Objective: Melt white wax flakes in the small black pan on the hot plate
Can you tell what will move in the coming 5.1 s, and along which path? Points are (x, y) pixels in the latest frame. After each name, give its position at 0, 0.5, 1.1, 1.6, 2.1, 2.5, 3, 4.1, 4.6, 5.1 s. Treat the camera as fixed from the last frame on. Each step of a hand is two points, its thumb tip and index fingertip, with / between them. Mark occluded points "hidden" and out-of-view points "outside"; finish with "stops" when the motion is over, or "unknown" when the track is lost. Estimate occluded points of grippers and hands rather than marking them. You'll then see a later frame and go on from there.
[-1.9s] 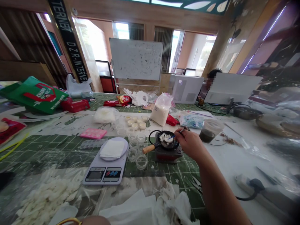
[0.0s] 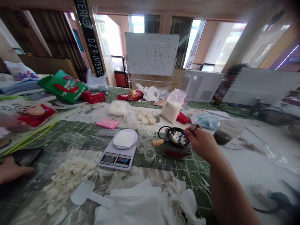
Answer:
black smartphone: hidden hidden (110, 168) (119, 171) (116, 171) stops

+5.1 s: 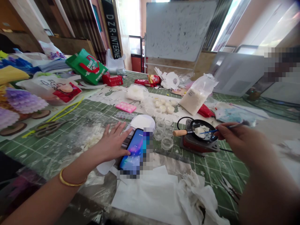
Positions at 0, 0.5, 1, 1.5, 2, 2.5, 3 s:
left hand: (128, 151)/(132, 129) (130, 144)/(132, 127) (129, 150)/(132, 129) (133, 148)/(135, 123) (130, 181)/(131, 149) (132, 172)/(133, 147) (140, 179)/(136, 152)

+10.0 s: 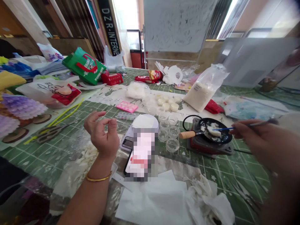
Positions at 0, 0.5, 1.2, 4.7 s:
thin blue stirring stick: (244, 126) (238, 125) (243, 126) (243, 125)
black smartphone: (140, 154) (140, 154) (140, 154) (88, 119)
left hand: (115, 122)/(114, 123) (117, 124)/(117, 123) (121, 124)/(116, 114) (95, 119)/(86, 105)

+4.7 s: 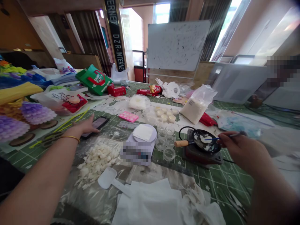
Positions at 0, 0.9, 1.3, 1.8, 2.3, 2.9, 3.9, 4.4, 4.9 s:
left hand: (99, 127)/(93, 114) (187, 131)/(174, 135) (192, 148)/(182, 150) (189, 147)/(183, 150) (185, 148)/(177, 149) (186, 148)/(178, 150) (187, 150)/(179, 147) (188, 147)/(180, 149) (186, 149)/(181, 149)

